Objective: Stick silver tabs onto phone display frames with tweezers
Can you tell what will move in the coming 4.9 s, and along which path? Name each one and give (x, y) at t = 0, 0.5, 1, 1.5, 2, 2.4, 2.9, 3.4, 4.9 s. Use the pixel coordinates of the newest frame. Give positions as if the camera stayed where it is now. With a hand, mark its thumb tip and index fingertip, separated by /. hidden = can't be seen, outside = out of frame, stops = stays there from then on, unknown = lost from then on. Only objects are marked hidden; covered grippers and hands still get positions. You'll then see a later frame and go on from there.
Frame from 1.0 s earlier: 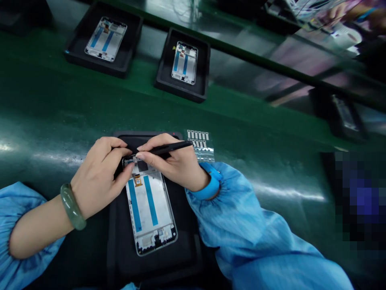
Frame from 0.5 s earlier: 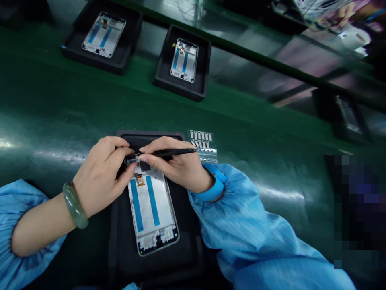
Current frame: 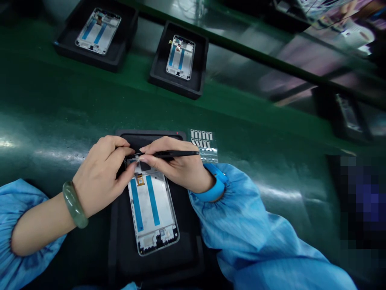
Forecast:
black tweezers: (168, 154) (170, 153) (169, 152) (179, 143) (167, 143) (167, 142) (165, 148) (172, 142) (218, 116)
phone display frame with blue strips: (151, 205) (151, 205) (151, 205) (151, 205) (151, 205) (151, 205) (151, 205) (151, 205) (173, 264)
left hand: (134, 162)/(133, 152) (135, 162)/(134, 152) (135, 156)/(133, 156) (134, 154)/(131, 157) (136, 169)/(135, 152) (136, 168)/(136, 153) (136, 167)/(133, 153) (137, 168)/(133, 153) (146, 198)/(140, 174)
right hand: (141, 159)/(144, 154) (143, 158)/(147, 153) (142, 156)/(146, 152) (147, 146)/(152, 146) (144, 148)/(147, 146) (144, 146)/(146, 145) (141, 152)/(144, 149) (142, 150)/(145, 146) (204, 110)/(193, 117)

